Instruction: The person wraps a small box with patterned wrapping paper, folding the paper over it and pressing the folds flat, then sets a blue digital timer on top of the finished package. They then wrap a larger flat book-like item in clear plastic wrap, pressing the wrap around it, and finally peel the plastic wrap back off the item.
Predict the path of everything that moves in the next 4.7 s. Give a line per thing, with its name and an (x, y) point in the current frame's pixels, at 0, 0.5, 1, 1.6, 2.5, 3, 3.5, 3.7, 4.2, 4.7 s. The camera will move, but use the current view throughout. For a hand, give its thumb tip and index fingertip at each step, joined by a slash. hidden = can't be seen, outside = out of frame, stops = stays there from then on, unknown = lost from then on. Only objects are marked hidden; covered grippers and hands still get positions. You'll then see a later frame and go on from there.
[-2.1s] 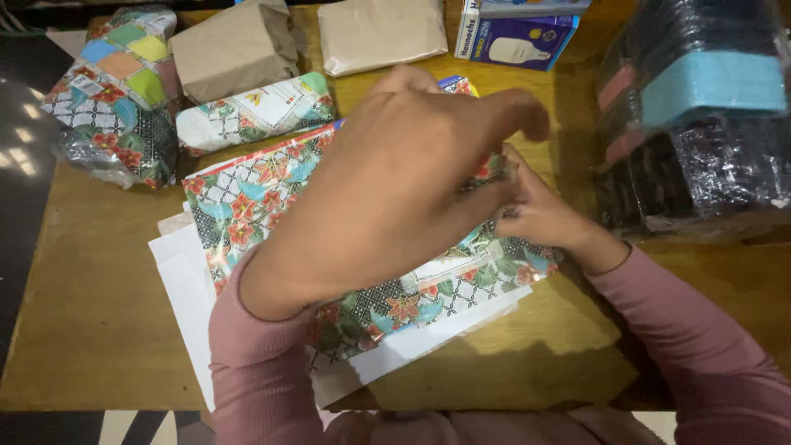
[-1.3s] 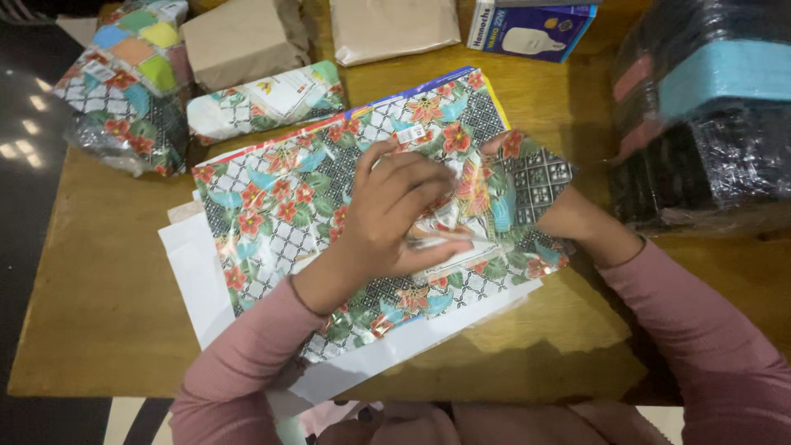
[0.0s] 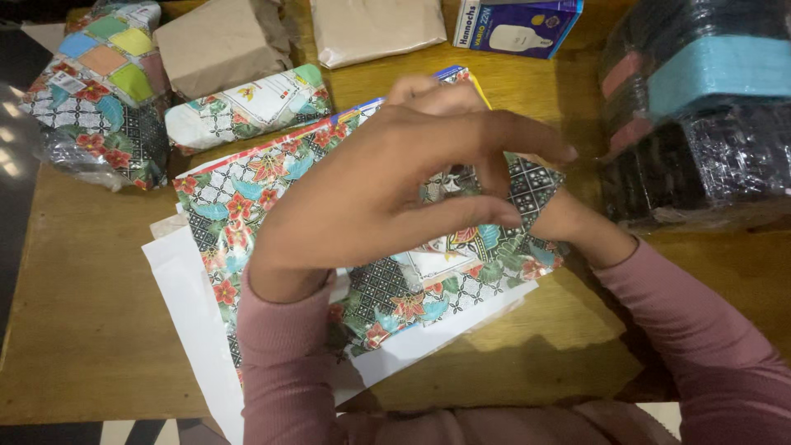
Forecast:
small box wrapped in floral patterned paper: (470, 204) (485, 201) (485, 231) (460, 207) (454, 194) (438, 199) (429, 199) (428, 201) (440, 199) (444, 182)
left hand: (504, 231)/(542, 159) (518, 206)/(507, 162) (535, 183)/(557, 150) (501, 241)/(484, 159) (431, 240)/(404, 191) (429, 244)/(392, 187) (420, 242)/(405, 201) (421, 238)/(404, 210) (431, 239)/(414, 176) (437, 156)/(426, 117)
right hand: (465, 212)/(452, 165) (483, 200)/(478, 151) (482, 200)/(476, 147) (482, 205)/(467, 158) (477, 206)/(546, 151) (474, 222)/(495, 189) (460, 239)/(476, 199) (467, 230)/(484, 189) (488, 221)/(480, 192) (493, 201)/(486, 180)

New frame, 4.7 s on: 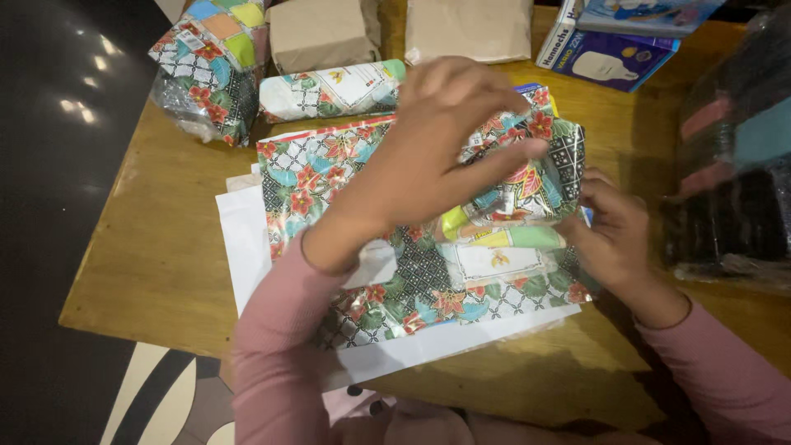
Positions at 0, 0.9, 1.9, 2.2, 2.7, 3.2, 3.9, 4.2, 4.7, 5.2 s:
small box wrapped in floral patterned paper: (509, 192) (504, 203) (504, 189) (505, 183) (501, 173) (499, 180) (498, 203) (496, 202) (492, 198) (450, 166)
left hand: (529, 161)/(522, 124) (600, 65)/(589, 57) (465, 197)/(454, 192) (463, 189)/(449, 148) (467, 149)/(459, 156) (466, 154)/(477, 125) (464, 188)/(488, 160) (482, 280)/(483, 158) (490, 246)/(457, 175) (444, 181)/(426, 144)
right hand: (555, 218)/(553, 197) (535, 238)/(555, 204) (542, 189)/(554, 180) (541, 184)/(554, 184) (531, 165)/(541, 134) (530, 165)/(545, 129) (528, 171)/(505, 162) (526, 170)/(500, 171) (557, 154)/(503, 152) (499, 204)/(510, 144)

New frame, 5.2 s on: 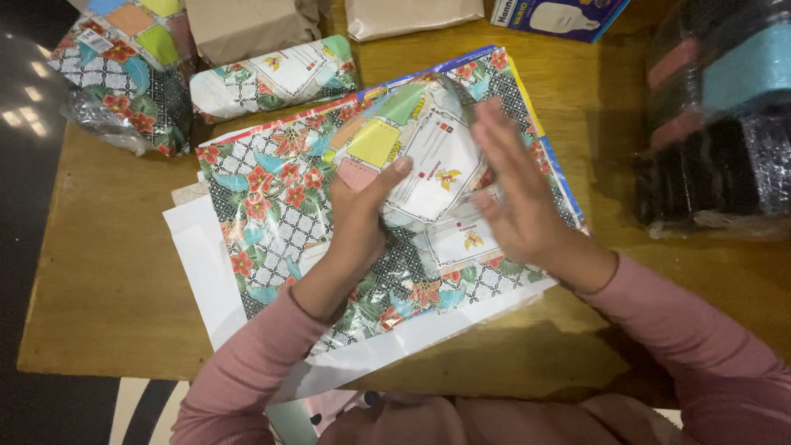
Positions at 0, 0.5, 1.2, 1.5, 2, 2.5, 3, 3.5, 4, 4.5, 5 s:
small box wrapped in floral patterned paper: (410, 151) (408, 154) (428, 175) (433, 184) (441, 183) (443, 183) (443, 183) (442, 183) (443, 183) (449, 191) (448, 190)
left hand: (406, 168)/(384, 126) (413, 179)/(395, 132) (436, 211)/(407, 143) (440, 217)/(409, 148) (438, 222)/(399, 150) (440, 222)/(409, 152) (439, 219)/(397, 147) (439, 219)/(389, 146) (438, 226)/(413, 153) (435, 237)/(417, 156) (434, 236)/(417, 165)
right hand: (469, 190)/(475, 120) (444, 190)/(469, 105) (454, 226)/(461, 124) (459, 231)/(462, 132) (468, 228)/(472, 135) (468, 229)/(473, 138) (468, 231)/(475, 136) (468, 229)/(473, 138) (469, 230)/(476, 139) stops

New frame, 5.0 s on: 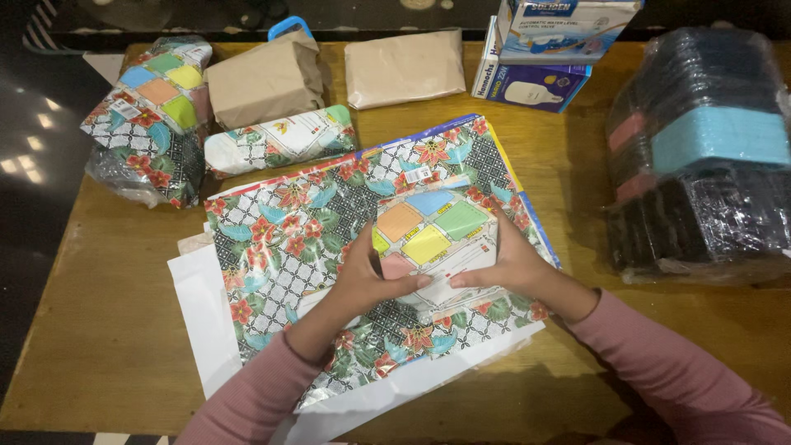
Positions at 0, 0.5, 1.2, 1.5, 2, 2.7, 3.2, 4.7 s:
small box wrapped in floral patterned paper: (435, 242) (434, 241) (434, 247) (433, 250) (429, 251) (421, 255) (399, 235) (411, 254)
left hand: (423, 283)/(408, 220) (423, 282)/(407, 221) (421, 293)/(413, 226) (417, 308)/(411, 232) (408, 314)/(411, 230) (399, 309)/(409, 242) (346, 255)/(386, 211) (429, 334)/(419, 266)
right hand: (456, 284)/(460, 200) (457, 284)/(453, 211) (461, 283)/(461, 204) (462, 286)/(455, 219) (457, 285)/(464, 203) (456, 276)/(448, 222) (480, 237)/(458, 201) (450, 285)/(428, 256)

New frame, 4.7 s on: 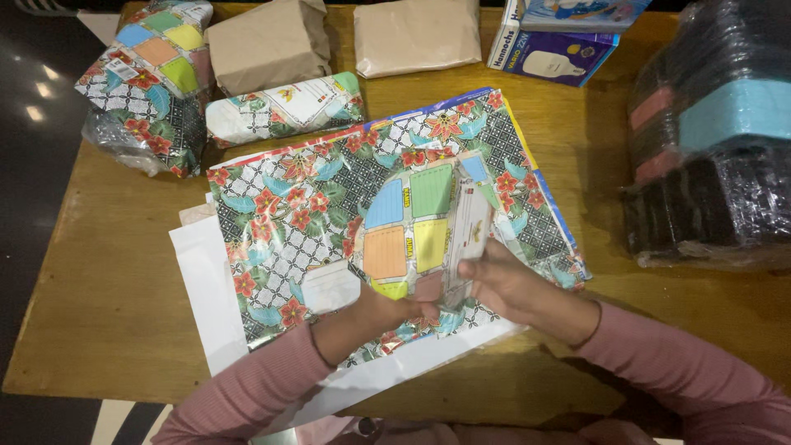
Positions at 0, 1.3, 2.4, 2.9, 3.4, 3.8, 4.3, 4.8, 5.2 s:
small box wrapped in floral patterned paper: (423, 232) (433, 210) (441, 235) (444, 217) (454, 99) (451, 22) (458, 45) (464, 52) (465, 49)
left hand: (439, 315)/(431, 244) (441, 290)/(427, 211) (452, 304)/(443, 225) (460, 304)/(456, 222) (459, 182)/(459, 102) (443, 124)/(447, 99) (460, 130)/(461, 113) (463, 129)/(463, 105) (469, 126)/(463, 103)
right hand: (464, 265)/(440, 234) (491, 207)/(447, 212) (486, 226)/(447, 223) (499, 210)/(457, 198) (518, 111)/(473, 104) (506, 28)/(468, 22) (500, 41)/(464, 34) (500, 46)/(462, 43) (504, 41)/(471, 32)

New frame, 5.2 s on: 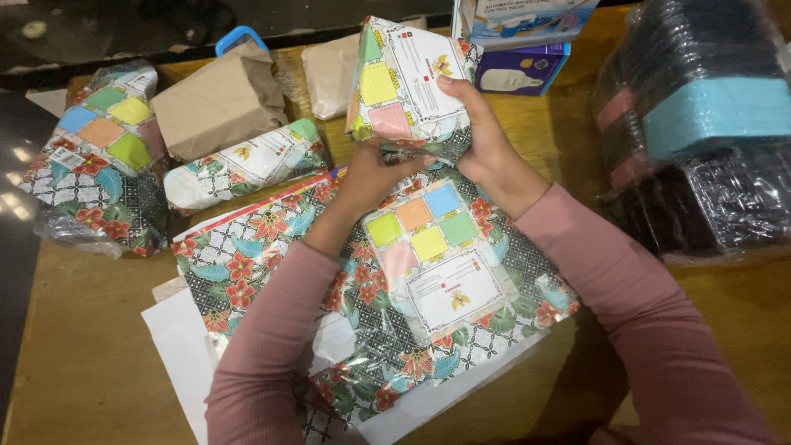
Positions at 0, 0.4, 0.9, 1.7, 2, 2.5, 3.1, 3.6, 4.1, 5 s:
small box wrapped in floral patterned paper: (410, 89) (414, 81) (421, 85) (379, 111) (375, 117) (371, 118) (369, 121) (370, 123) (356, 123) (361, 121)
stack of floral wrapping paper sheets: (368, 297) (374, 298) (387, 325) (387, 339) stops
left hand: (429, 163)/(420, 139) (442, 170)/(433, 151) (466, 221)/(463, 181) (388, 168)/(378, 100) (381, 160)/(373, 109) (376, 184)/(369, 112) (378, 179)/(363, 115) (373, 176)/(369, 119) (385, 177)/(375, 112) (384, 184)/(376, 118)
right hand: (446, 80)/(413, 72) (450, 75)/(415, 73) (451, 76)/(420, 71) (394, 98)/(382, 99) (389, 107)/(377, 109) (384, 111)/(373, 114) (384, 114)/(379, 111) (405, 101)/(419, 97) (383, 138)/(408, 100) (383, 147)/(405, 106)

